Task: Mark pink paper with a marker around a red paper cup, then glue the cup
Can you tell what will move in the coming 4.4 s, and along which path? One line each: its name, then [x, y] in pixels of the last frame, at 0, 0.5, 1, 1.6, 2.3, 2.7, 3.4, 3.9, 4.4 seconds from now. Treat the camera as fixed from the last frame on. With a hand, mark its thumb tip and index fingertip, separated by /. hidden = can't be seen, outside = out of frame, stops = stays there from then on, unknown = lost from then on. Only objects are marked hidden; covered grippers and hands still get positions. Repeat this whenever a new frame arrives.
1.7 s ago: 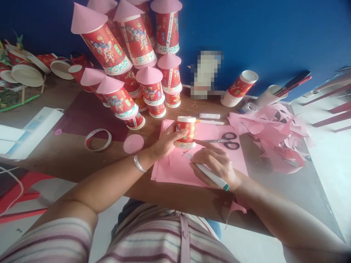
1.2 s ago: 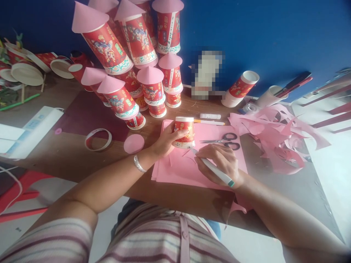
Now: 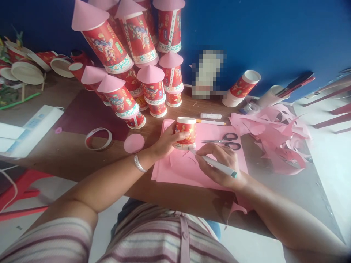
white marker with green end: [215, 164] [216, 164] [214, 170] [213, 169] [212, 169] [213, 170] [213, 169] [220, 110] [212, 83]
right hand: [199, 153]/[199, 158] [199, 153]/[199, 158] [197, 155]/[195, 159] [196, 154]/[196, 159] [197, 154]/[197, 159] [196, 154]/[196, 159] [196, 155]/[196, 160] [213, 110]/[207, 103] [211, 85]/[205, 81]

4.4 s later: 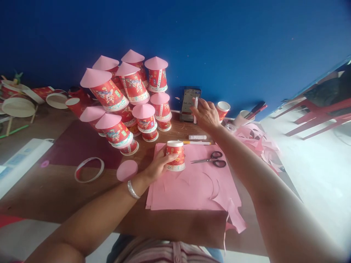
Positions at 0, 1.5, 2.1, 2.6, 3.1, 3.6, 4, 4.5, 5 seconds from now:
white marker with green end: [196, 110] [198, 109] [197, 111] [218, 159] [207, 187] [206, 186] stops
right hand: [195, 112]/[191, 108] [199, 110]/[193, 108] [198, 113]/[192, 110] [206, 149]/[199, 143] [194, 175]/[191, 175] [190, 177]/[193, 181] [188, 176]/[190, 179] stops

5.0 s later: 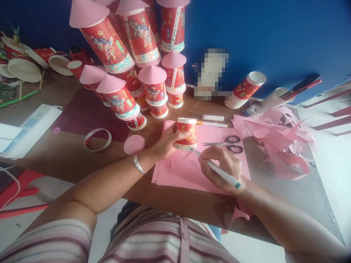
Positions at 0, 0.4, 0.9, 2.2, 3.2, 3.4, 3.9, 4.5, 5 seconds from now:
white marker with green end: [218, 169] [216, 173] [215, 171] [219, 173] [216, 176] [216, 175] [214, 174] [213, 172] [214, 176]
right hand: [202, 156]/[201, 162] [200, 160]/[199, 165] [198, 158]/[199, 163] [202, 160]/[202, 165] [199, 163]/[197, 167] [199, 162]/[197, 166] [197, 159]/[196, 165] [197, 158]/[196, 163] [197, 163]/[196, 167]

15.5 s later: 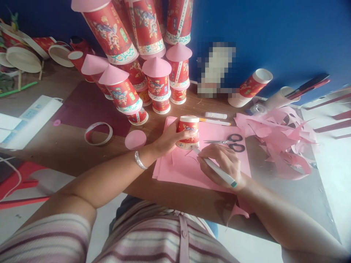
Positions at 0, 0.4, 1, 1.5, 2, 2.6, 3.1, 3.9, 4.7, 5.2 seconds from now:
right hand: [201, 155]/[197, 157] [202, 153]/[201, 159] [200, 154]/[199, 160] [201, 154]/[200, 161] [202, 154]/[202, 161] [201, 154]/[201, 161] [202, 153]/[202, 161] [201, 156]/[199, 164] [199, 156]/[198, 161] [199, 160]/[196, 164]

